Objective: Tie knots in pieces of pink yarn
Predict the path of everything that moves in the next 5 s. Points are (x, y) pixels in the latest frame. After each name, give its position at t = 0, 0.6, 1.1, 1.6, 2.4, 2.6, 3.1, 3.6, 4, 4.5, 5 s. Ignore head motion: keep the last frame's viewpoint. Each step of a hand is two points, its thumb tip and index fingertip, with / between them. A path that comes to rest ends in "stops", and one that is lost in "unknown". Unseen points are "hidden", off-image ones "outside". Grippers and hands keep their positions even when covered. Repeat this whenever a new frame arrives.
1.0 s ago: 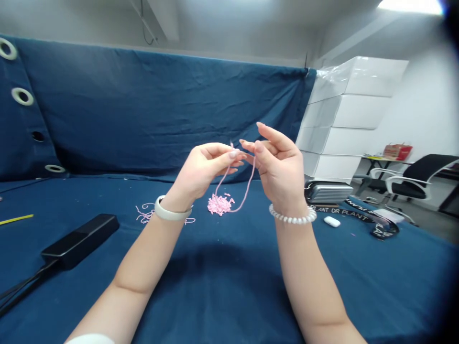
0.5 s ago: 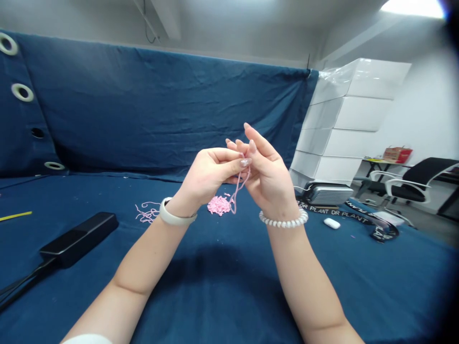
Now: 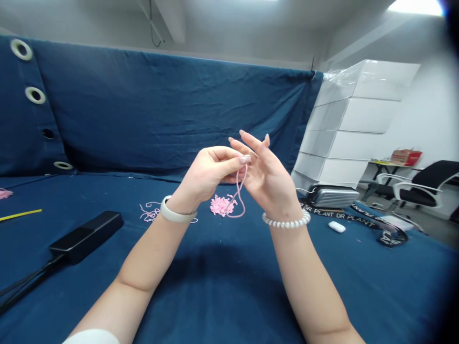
piece of pink yarn: (240, 196) (232, 187) (236, 179) (240, 184) (245, 175) (244, 177) (238, 184) (251, 170) (259, 166) (246, 154) (250, 156)
left hand: (250, 159)/(248, 166) (240, 146)/(236, 155) (227, 143)/(226, 151) (239, 155)/(240, 159) (252, 164)/(247, 175) (252, 167)/(246, 178) (254, 167)/(248, 181) (257, 178)/(253, 183) (258, 179)/(255, 183) (250, 158)/(247, 165) (249, 154)/(246, 155)
right hand: (261, 137)/(242, 135) (227, 167)/(222, 180) (251, 185)/(253, 196) unknown

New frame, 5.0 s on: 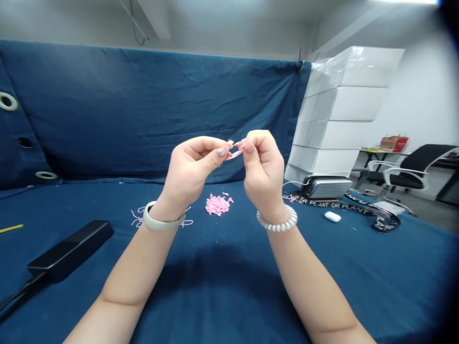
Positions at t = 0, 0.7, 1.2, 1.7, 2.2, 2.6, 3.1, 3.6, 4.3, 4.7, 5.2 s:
piece of pink yarn: (235, 151) (231, 165) (238, 167) (223, 153) (223, 154) (230, 169) (230, 170) (219, 167) (231, 154) (230, 156) (226, 156)
left hand: (233, 149)/(232, 151) (241, 173)/(231, 177) (243, 165)/(234, 170) (227, 150)/(228, 153) (226, 148)/(222, 153) (239, 165)/(230, 167) (234, 168)/(233, 171) (213, 160)/(211, 147) (228, 153)/(230, 150) (232, 157)/(221, 150) (229, 156)/(216, 152)
right hand: (247, 142)/(243, 156) (244, 146)/(235, 157) (235, 158)/(240, 175) (235, 155)/(231, 169) (241, 154)/(232, 154) (234, 170)/(229, 177) (238, 168)/(229, 174) (230, 168)/(222, 178) (233, 154)/(230, 156) (230, 157)/(228, 156) (231, 159)/(225, 153)

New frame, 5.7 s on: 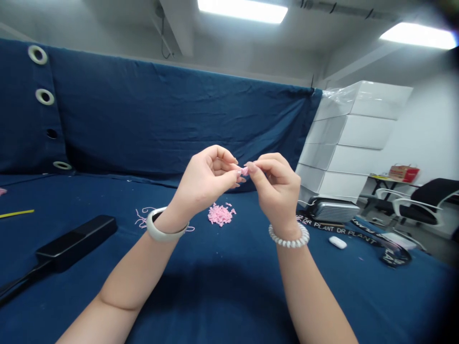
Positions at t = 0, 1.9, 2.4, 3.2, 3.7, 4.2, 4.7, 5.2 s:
piece of pink yarn: hidden hidden (222, 192) (195, 171) (178, 159) (195, 179) (198, 222) (194, 165)
left hand: (244, 173)/(235, 166) (186, 228)/(186, 221) (196, 217)/(192, 198) (160, 149)/(179, 153) (132, 134)/(133, 130) (135, 151)/(131, 146) (216, 198)/(222, 200) (145, 153)/(153, 170)

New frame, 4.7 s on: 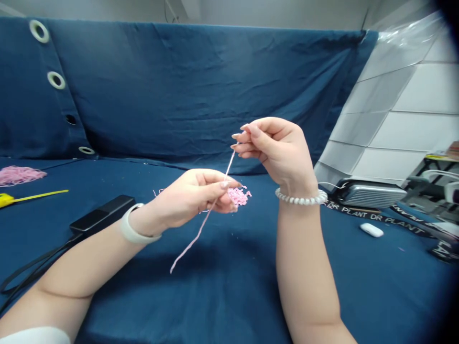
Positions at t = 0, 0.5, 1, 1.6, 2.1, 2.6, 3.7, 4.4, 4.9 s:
piece of pink yarn: (212, 205) (203, 136) (183, 147) (217, 176) (239, 181) (208, 193) (217, 172) (217, 167) (220, 144)
left hand: (232, 178)/(238, 180) (138, 118)/(148, 139) (119, 95)/(114, 79) (215, 112)/(224, 120) (219, 114)/(215, 112) (226, 129)/(219, 119) (219, 119)/(223, 115) (221, 113)/(225, 135) (196, 103)/(201, 120)
right hand: (250, 126)/(245, 129) (277, 114)/(278, 124) (239, 135)/(237, 137) (248, 108)/(242, 100) (301, 96)/(306, 82) (234, 113)/(235, 101) (218, 119)/(227, 101) (224, 120)/(216, 153) (226, 163)/(232, 188)

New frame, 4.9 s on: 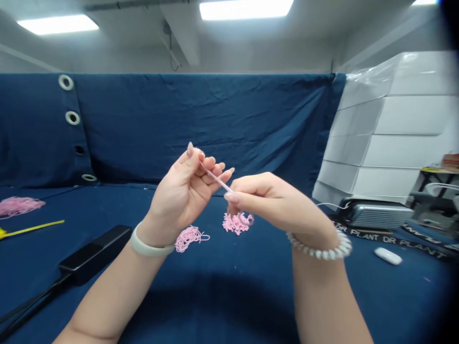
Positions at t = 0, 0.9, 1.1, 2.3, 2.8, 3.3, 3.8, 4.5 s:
piece of pink yarn: (217, 180) (222, 213) (223, 200) (232, 189) (239, 176) (221, 158) (227, 198) (226, 180)
left hand: (195, 145)/(200, 159) (230, 176)/(226, 193) (232, 194)/(222, 196) (238, 195)/(241, 208) (236, 191)/(234, 197) (230, 178)/(231, 171) (231, 194)/(228, 198) (232, 186)/(227, 192)
right hand: (223, 198)/(231, 221) (232, 205)/(241, 205) (217, 220)/(226, 215) (233, 168)/(238, 191) (253, 149)/(252, 170) (219, 168)/(226, 184) (228, 192)/(229, 202) (235, 171)/(229, 187)

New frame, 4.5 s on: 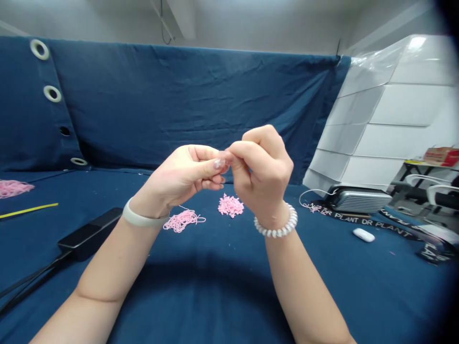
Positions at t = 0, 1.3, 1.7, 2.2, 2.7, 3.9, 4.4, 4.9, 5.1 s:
piece of pink yarn: (225, 160) (235, 173) (231, 162) (220, 166) (213, 235) (221, 235) (219, 236) (220, 238) (215, 241)
left hand: (231, 164)/(226, 171) (241, 170)/(228, 175) (235, 161)/(226, 156) (220, 168)/(216, 163) (209, 235)/(206, 231) (217, 242)/(217, 247) (215, 240)/(209, 227) (218, 244)/(215, 251) (215, 241)/(214, 249)
right hand: (235, 150)/(228, 166) (238, 164)/(242, 180) (243, 150)/(235, 170) (220, 169)/(224, 177) (220, 229)/(224, 242) (234, 220)/(234, 233) (233, 221)/(227, 229) (229, 226)/(224, 235) (220, 234)/(215, 241)

